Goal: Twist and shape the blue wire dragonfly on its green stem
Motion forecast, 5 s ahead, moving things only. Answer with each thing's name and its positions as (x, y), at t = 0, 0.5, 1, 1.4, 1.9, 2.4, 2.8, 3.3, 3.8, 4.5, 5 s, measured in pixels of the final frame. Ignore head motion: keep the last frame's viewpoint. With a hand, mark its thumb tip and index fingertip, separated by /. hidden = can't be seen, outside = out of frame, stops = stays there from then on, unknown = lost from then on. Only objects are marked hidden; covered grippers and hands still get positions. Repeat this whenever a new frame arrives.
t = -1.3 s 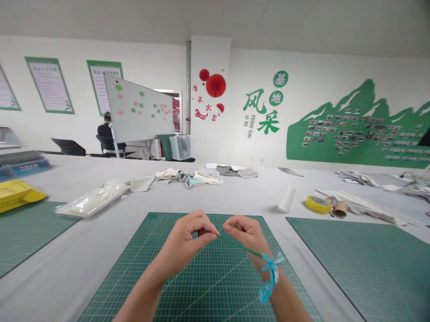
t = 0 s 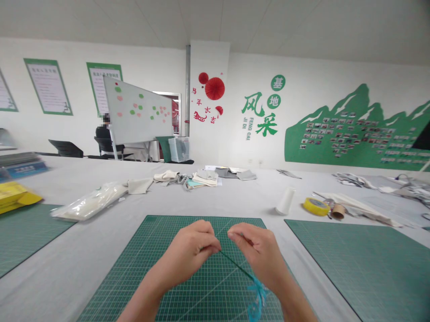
blue wire dragonfly on green stem: (255, 284) (258, 244) (246, 224) (248, 234) (259, 289) (250, 226) (244, 222) (226, 243) (270, 287) (244, 221) (247, 266)
left hand: (217, 246)/(223, 256) (209, 230)/(211, 235) (202, 222)/(205, 226) (207, 227)/(212, 232) (216, 246)/(221, 256) (204, 223)/(207, 227) (202, 221)/(206, 223) (213, 237)/(218, 244) (215, 242)/(217, 247) (203, 221)/(207, 224) (213, 236)/(219, 244)
right hand: (233, 233)/(229, 242) (215, 234)/(217, 243) (211, 245)/(208, 260) (224, 242)/(216, 246) (232, 230)/(232, 237) (209, 241)/(211, 248) (209, 247)/(210, 261) (232, 234)/(226, 240) (226, 228)/(227, 235) (214, 247)/(209, 258) (237, 232)/(231, 240)

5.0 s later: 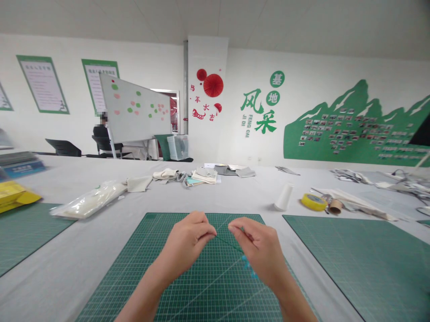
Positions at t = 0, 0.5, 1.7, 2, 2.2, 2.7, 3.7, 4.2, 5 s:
blue wire dragonfly on green stem: (245, 259) (258, 235) (256, 277) (271, 268) (254, 220) (245, 215) (263, 242) (245, 214) (255, 282)
left hand: (212, 231)/(217, 239) (208, 224)/(210, 228) (217, 242)/(220, 251) (215, 235)/(219, 240) (207, 220)/(209, 223) (204, 218)/(209, 220) (211, 227)/(213, 232) (201, 218)/(205, 221) (215, 241)/(220, 252)
right hand: (235, 226)/(229, 234) (219, 226)/(221, 232) (233, 227)/(233, 234) (225, 227)/(227, 233) (215, 233)/(218, 241) (214, 243)/(213, 255) (224, 225)/(227, 232) (212, 244)/(211, 256) (232, 227)/(232, 236)

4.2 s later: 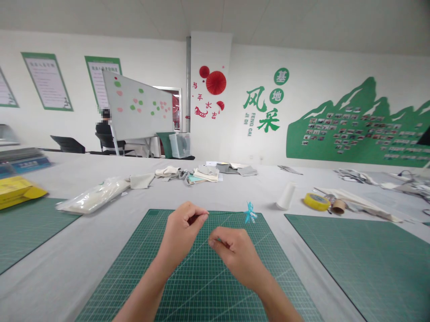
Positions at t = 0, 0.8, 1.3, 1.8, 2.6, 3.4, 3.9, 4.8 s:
blue wire dragonfly on green stem: (248, 212) (258, 279) (253, 217) (248, 216) (272, 301) (250, 211) (223, 227) (254, 216)
left hand: (204, 215)/(208, 218) (217, 239)/(222, 249) (208, 216)/(210, 221) (207, 217)/(211, 220) (223, 246)/(226, 256) (207, 215)/(211, 216) (215, 225)/(219, 232) (207, 216)/(210, 221)
right hand: (214, 241)/(214, 253) (235, 225)/(234, 234) (213, 233)/(217, 240) (217, 240)/(219, 253) (236, 227)/(238, 235) (217, 237)/(217, 252) (234, 227)/(227, 235) (214, 231)/(217, 238)

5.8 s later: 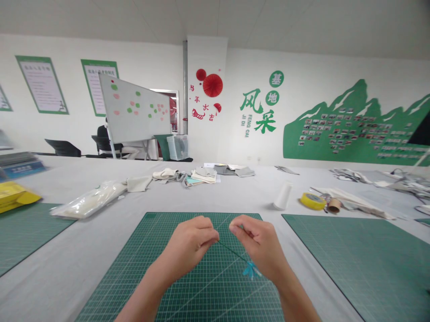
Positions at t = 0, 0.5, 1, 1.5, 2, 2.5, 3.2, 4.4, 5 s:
blue wire dragonfly on green stem: (248, 265) (252, 214) (245, 214) (234, 244) (266, 269) (258, 234) (247, 223) (247, 216) (238, 205)
left hand: (214, 237)/(217, 248) (206, 219)/(206, 223) (202, 217)/(206, 220) (214, 232)/(219, 239) (213, 235)/(216, 241) (208, 222)/(209, 226) (211, 223)/(216, 228) (202, 215)/(206, 215) (198, 211)/(200, 211)
right hand: (233, 227)/(232, 237) (216, 229)/(219, 236) (213, 243)/(213, 257) (234, 225)/(231, 235) (226, 223)/(229, 230) (211, 231)/(216, 239) (224, 232)/(221, 243) (208, 242)/(211, 250) (206, 255)/(204, 254)

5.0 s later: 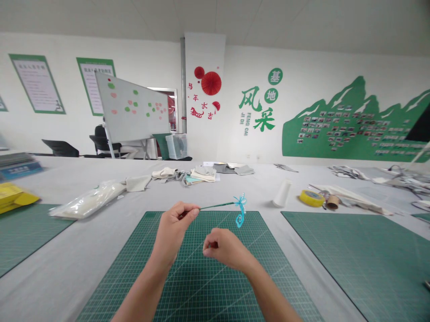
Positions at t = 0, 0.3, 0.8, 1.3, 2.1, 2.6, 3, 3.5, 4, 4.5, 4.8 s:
blue wire dragonfly on green stem: (238, 203) (238, 203) (245, 208) (250, 212) (250, 212) (250, 213) (255, 209) (251, 218) (239, 229) (229, 226) (226, 223)
left hand: (198, 209)/(200, 209) (199, 209)/(200, 209) (203, 213)/(205, 213) (206, 215)/(209, 216) (208, 216)/(212, 217) (210, 220)/(216, 217) (213, 221)/(216, 218) (214, 232)/(219, 236) (212, 248)/(213, 255) (210, 250)/(207, 256) (209, 248)/(207, 253)
right hand: (207, 253)/(204, 252) (215, 231)/(210, 213) (210, 229)/(204, 218) (213, 224)/(212, 214) (212, 224)/(212, 215) (221, 219)/(217, 224) (224, 217)/(221, 222) (223, 230)/(220, 233) (217, 246)/(214, 250) (213, 251)/(210, 253) (212, 250)/(209, 251)

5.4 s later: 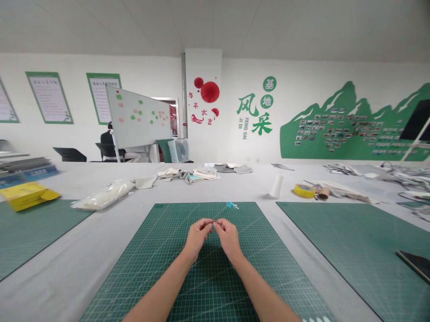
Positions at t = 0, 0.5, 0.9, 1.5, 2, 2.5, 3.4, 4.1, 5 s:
blue wire dragonfly on green stem: (230, 206) (226, 202) (226, 203) (226, 202) (226, 203) (231, 204) (212, 220) (240, 220) hidden
left hand: (213, 224)/(215, 222) (211, 222)/(212, 221) (209, 223)/(211, 222) (209, 222)/(211, 221) (207, 221)/(209, 221) (205, 218)/(207, 219) (209, 221)/(213, 223) (210, 221)/(211, 223) (210, 224)/(214, 227)

